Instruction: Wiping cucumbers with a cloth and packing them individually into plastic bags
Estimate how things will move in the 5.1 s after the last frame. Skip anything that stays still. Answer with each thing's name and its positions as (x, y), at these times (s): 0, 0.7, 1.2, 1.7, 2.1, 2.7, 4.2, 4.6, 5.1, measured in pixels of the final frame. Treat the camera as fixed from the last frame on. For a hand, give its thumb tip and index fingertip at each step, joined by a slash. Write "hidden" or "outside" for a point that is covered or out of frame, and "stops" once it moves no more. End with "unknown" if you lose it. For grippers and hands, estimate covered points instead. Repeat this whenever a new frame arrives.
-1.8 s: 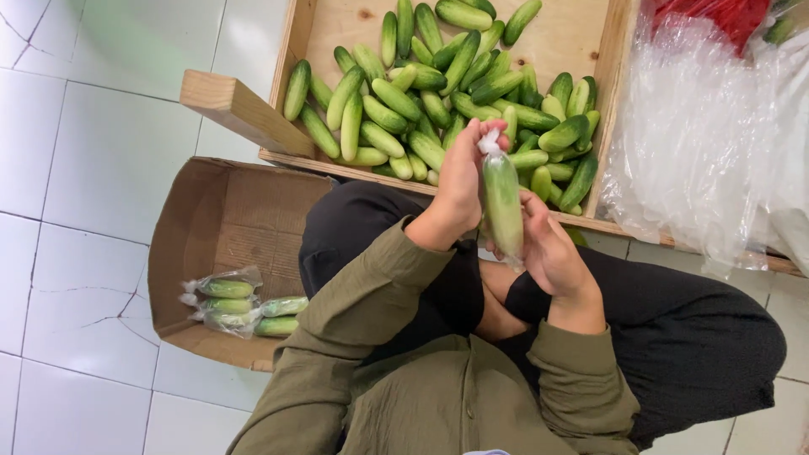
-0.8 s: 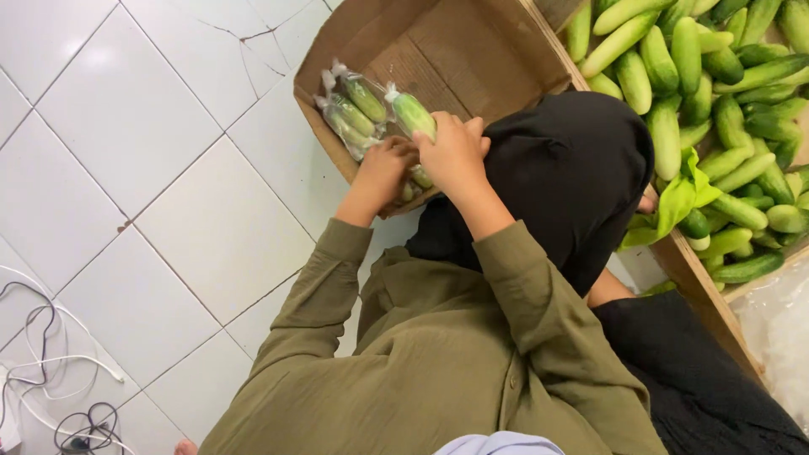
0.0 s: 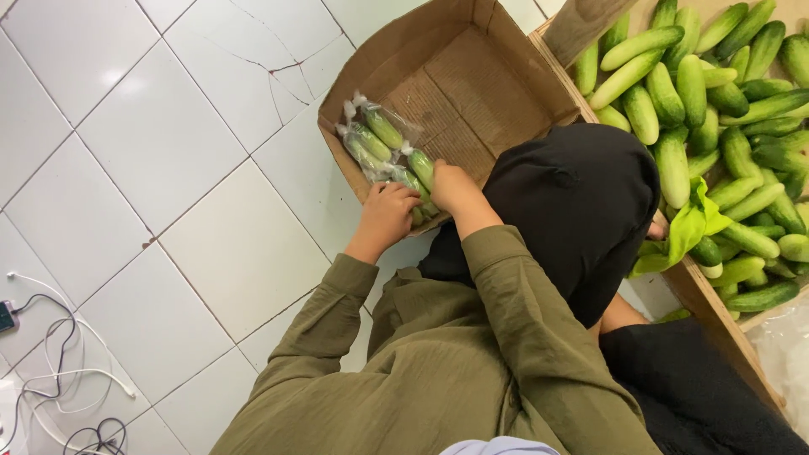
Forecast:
cucumber in a knotted clear plastic bag: (423, 169) (423, 169) (441, 177) stops
lime green cloth: (685, 230) (685, 230) (685, 230) (690, 222) (746, 253) (772, 324) (806, 306) (760, 257) (785, 290)
pale green cucumber: (673, 168) (673, 168) (673, 168) (676, 178) (678, 186) (661, 187) (720, 323) (706, 230) (747, 286)
left hand: (408, 210)/(417, 206) (422, 205)/(430, 200) (618, 232)/(645, 239) (791, 214)/(790, 218) (726, 166)/(731, 169) (669, 175)/(684, 183) (790, 306)/(788, 304) (727, 203)/(729, 206) (778, 270)/(782, 280)
right hand: (437, 191)/(442, 176) (440, 199)/(441, 179) (697, 242)/(704, 219) (666, 253)/(680, 233) (807, 308)/(799, 302) outside outside (785, 295)/(802, 263) outside

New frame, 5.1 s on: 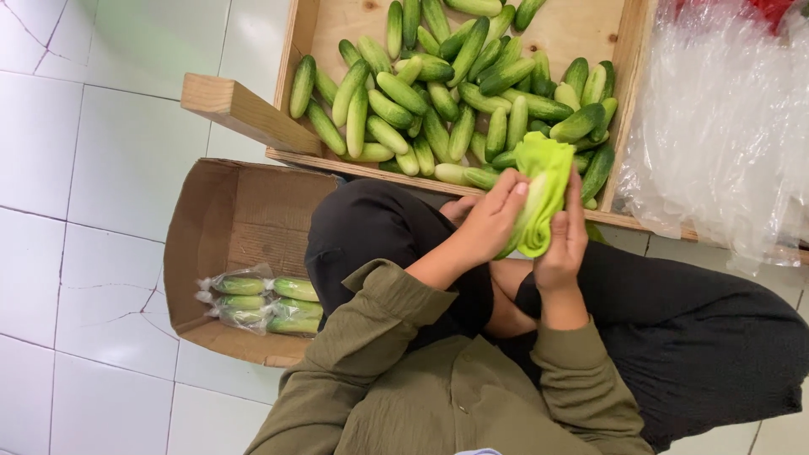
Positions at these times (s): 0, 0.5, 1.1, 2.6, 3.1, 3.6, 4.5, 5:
lime green cloth: (544, 190) (562, 209) (542, 202) (503, 240) (561, 214) (573, 211) (514, 225) (577, 205)
pale green cucumber: (528, 202) (541, 223) (532, 198) (519, 185) (493, 184) (536, 221) (485, 193) (524, 227)
left hand: (520, 185)/(535, 185) (554, 219)/(553, 213) (535, 193)/(543, 172) (505, 164)/(522, 161) (479, 155)/(499, 147) (538, 194)/(551, 191) (476, 160)/(486, 152) (534, 193)/(545, 189)
right hand: (566, 213)/(576, 169) (591, 197)/(581, 198) (555, 213)/(561, 180) (526, 222)/(503, 209) (580, 221)/(596, 182) (548, 207)/(589, 178) (503, 232)/(511, 238) (579, 199)/(577, 202)

